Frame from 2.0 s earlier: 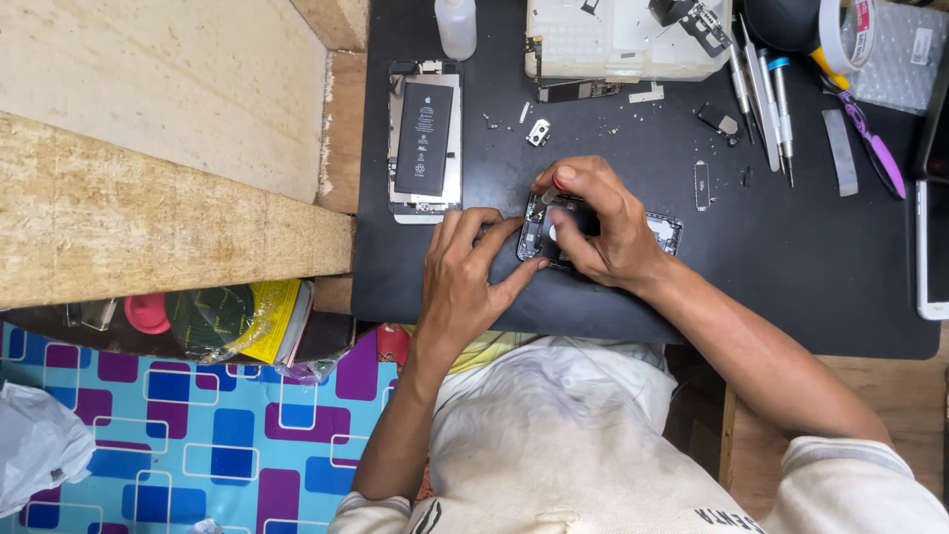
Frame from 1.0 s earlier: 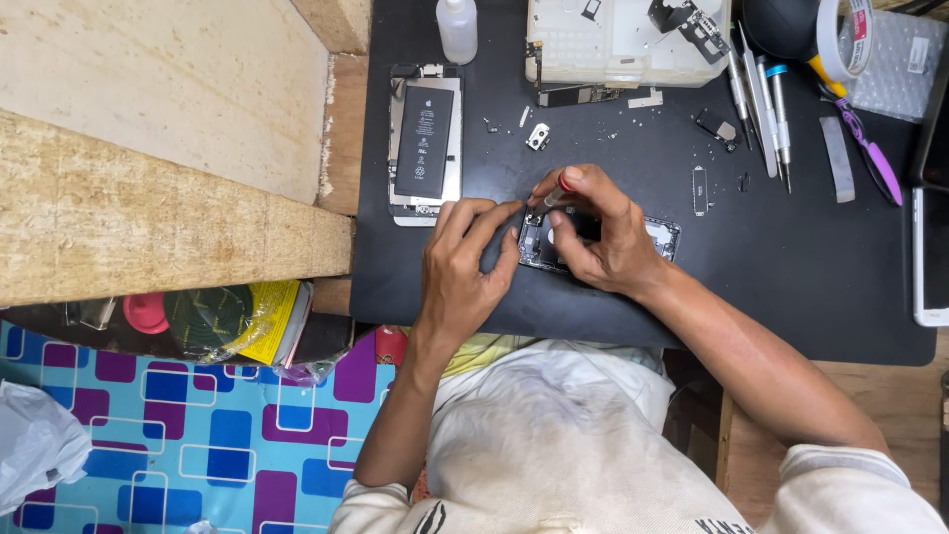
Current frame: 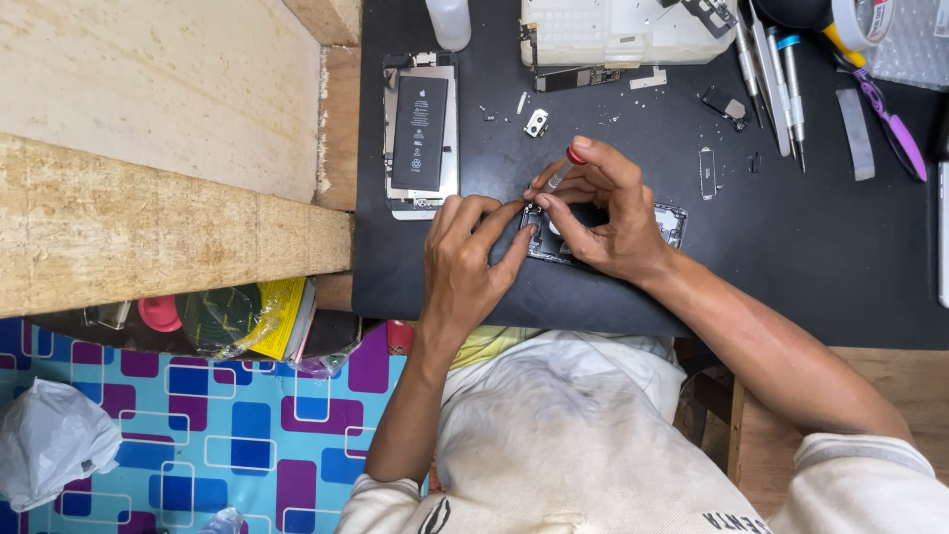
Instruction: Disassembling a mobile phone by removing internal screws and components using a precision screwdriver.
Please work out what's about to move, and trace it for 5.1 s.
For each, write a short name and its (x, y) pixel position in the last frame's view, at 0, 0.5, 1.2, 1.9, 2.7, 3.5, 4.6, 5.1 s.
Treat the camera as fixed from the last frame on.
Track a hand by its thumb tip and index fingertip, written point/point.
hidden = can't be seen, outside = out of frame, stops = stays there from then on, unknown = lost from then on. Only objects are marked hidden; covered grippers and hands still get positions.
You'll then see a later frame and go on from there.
red-capped precision screwdriver: (556, 178) (552, 182) (559, 177) (546, 190) (561, 181) (697, 74) (791, 39) (759, 36)
left hand: (530, 227)/(525, 206) (530, 227)/(524, 206) (531, 228)/(525, 206) (528, 229)/(526, 203) (529, 227)/(526, 206) (531, 216)/(536, 211) (564, 134)/(572, 114) (574, 143)/(578, 126)
right hand: (545, 195)/(579, 132) (536, 198)/(566, 143) (547, 193)/(585, 128) (534, 203)/(554, 156) (548, 197)/(593, 136) (663, 93)/(824, 14) (776, 36)/outside (739, 60)/outside

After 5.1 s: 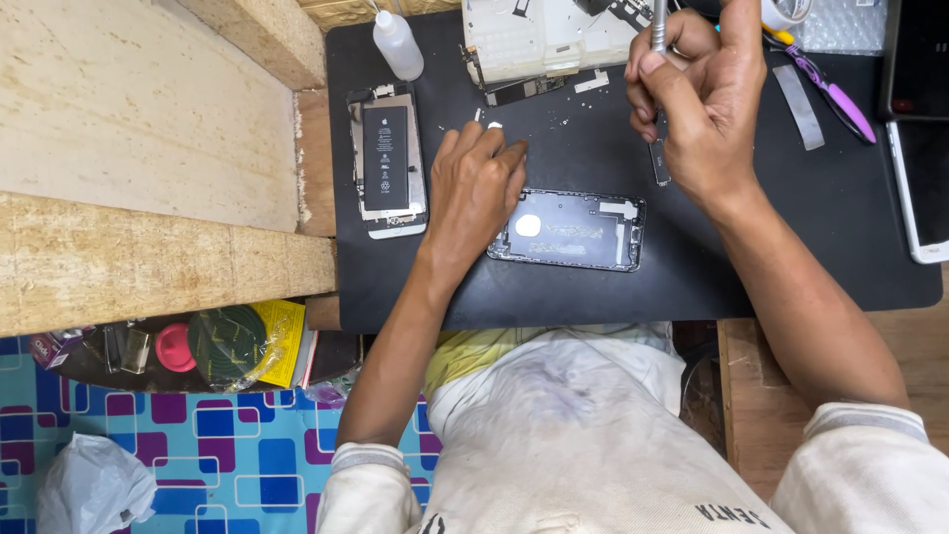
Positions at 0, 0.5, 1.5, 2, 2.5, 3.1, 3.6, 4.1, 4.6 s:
red-capped precision screwdriver: (658, 37) (652, 48) (534, 215) (548, 198) (569, 159) (570, 157) (569, 152) (562, 166) (551, 154)
left hand: (520, 157)/(523, 140) (518, 155)/(525, 133) (457, 226)/(461, 211) (458, 225)/(463, 210) (462, 228)/(464, 213) (466, 229)/(469, 216) stops
right hand: (648, 61)/outside (641, 64)/outside (528, 222)/(516, 223) (533, 206)/(521, 204) (556, 168)/(546, 157) (554, 164)/(549, 156) (551, 160)/(546, 150) (548, 175)/(539, 167) (536, 162)/(528, 154)

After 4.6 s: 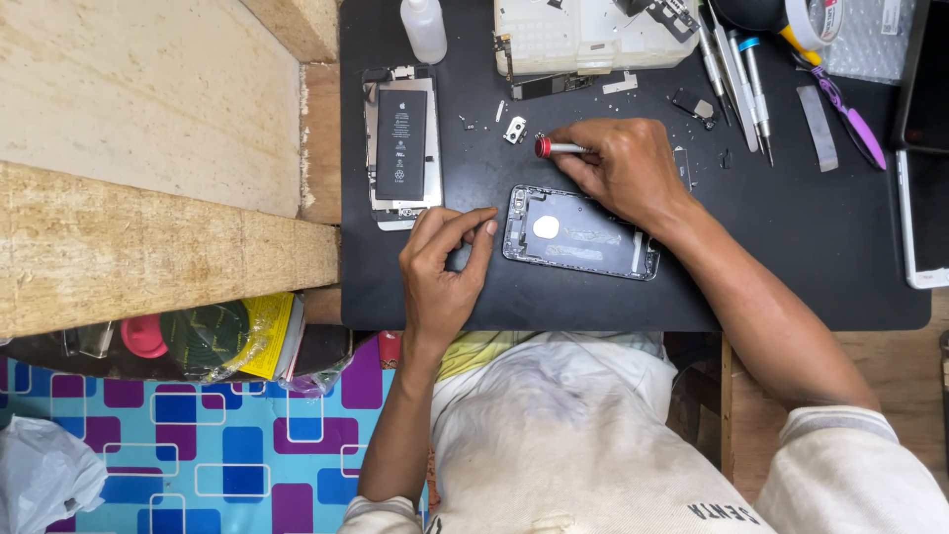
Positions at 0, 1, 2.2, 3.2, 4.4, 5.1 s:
red-capped precision screwdriver: (577, 148) (639, 178) (645, 200) (673, 249) (655, 247) (703, 222)
left hand: (492, 222)/(497, 207) (519, 260)/(498, 212) (523, 272)/(508, 220) (558, 304)/(506, 251) (562, 321)/(519, 274) (550, 312)/(508, 263)
right hand: (560, 156)/(552, 146) (616, 194)/(624, 176) (636, 212)/(619, 202) (651, 258)/(650, 248) (630, 257)/(628, 249) (674, 213)/(679, 230)

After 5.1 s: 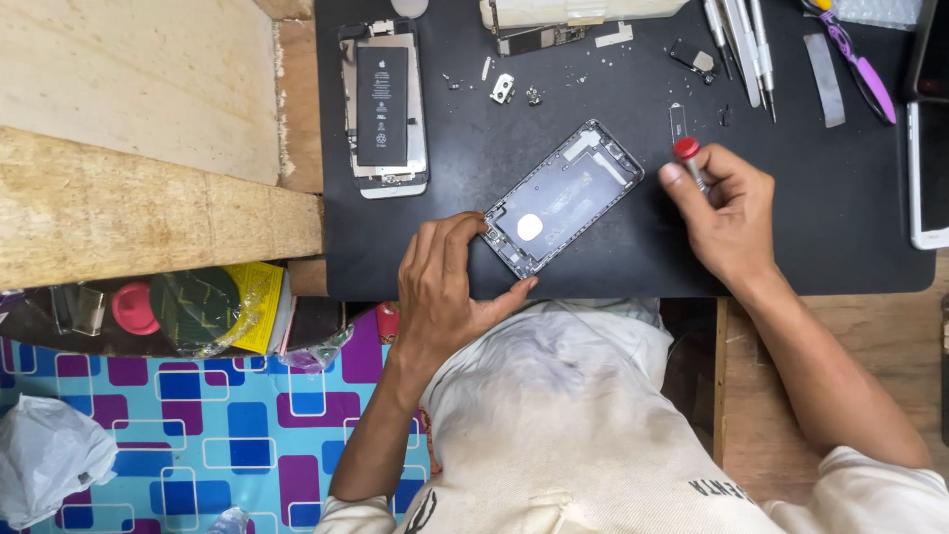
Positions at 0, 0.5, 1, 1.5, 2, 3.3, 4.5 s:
red-capped precision screwdriver: (697, 175) (698, 155) (693, 154) (693, 153) (709, 170) (574, 230) (573, 229)
left hand: (534, 276)/(487, 224) (534, 273)/(492, 224) (533, 274)/(485, 222) (536, 277)/(486, 219) (545, 274)/(487, 215) (546, 275)/(497, 207) (549, 275)/(502, 208)
right hand: (667, 167)/(672, 185) (687, 149)/(673, 181) (684, 151)/(669, 183) (689, 151)/(670, 174) (717, 163)/(708, 153) (570, 228)/(569, 221) (572, 228)/(575, 222)

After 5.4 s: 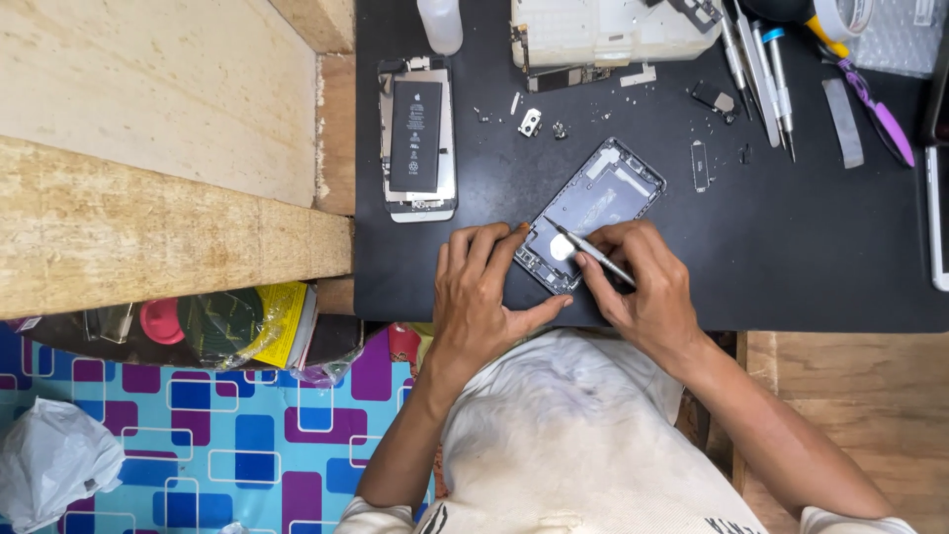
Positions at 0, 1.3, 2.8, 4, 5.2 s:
left hand: (569, 297)/(530, 231) (570, 297)/(530, 230) (468, 173)/(477, 172) (523, 238)/(535, 226) (521, 234)/(535, 223)
right hand: (582, 251)/(591, 243) (585, 246)/(589, 244) (585, 250)/(589, 243) (580, 253)/(589, 271) (574, 255)/(572, 257)

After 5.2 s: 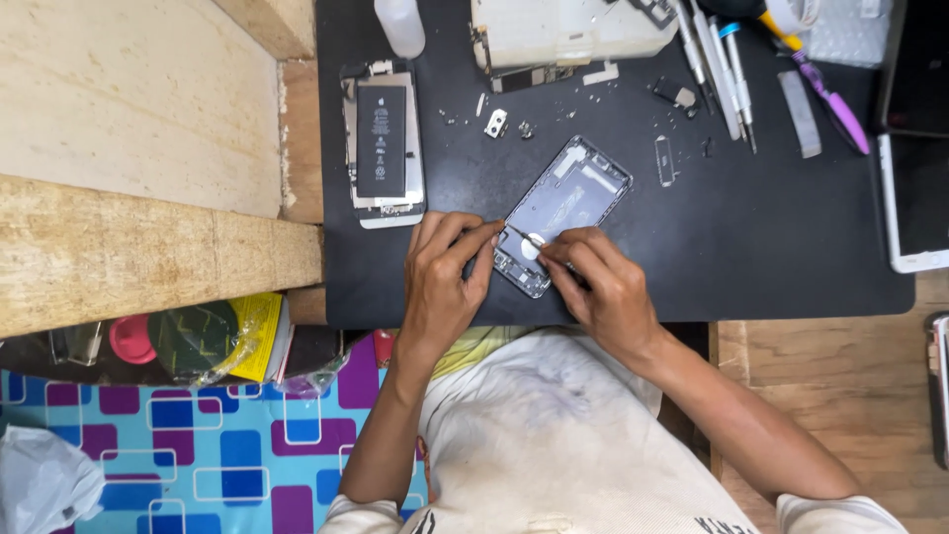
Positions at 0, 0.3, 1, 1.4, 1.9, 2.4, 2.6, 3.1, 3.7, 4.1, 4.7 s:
left hand: (492, 236)/(505, 224) (494, 236)/(506, 223) (492, 234)/(504, 221) (491, 236)/(502, 223) (492, 237)/(503, 225) (488, 238)/(502, 223) (489, 237)/(501, 222) (492, 238)/(500, 216) (495, 236)/(504, 227) (433, 188)/(437, 185) (429, 193)/(439, 180)

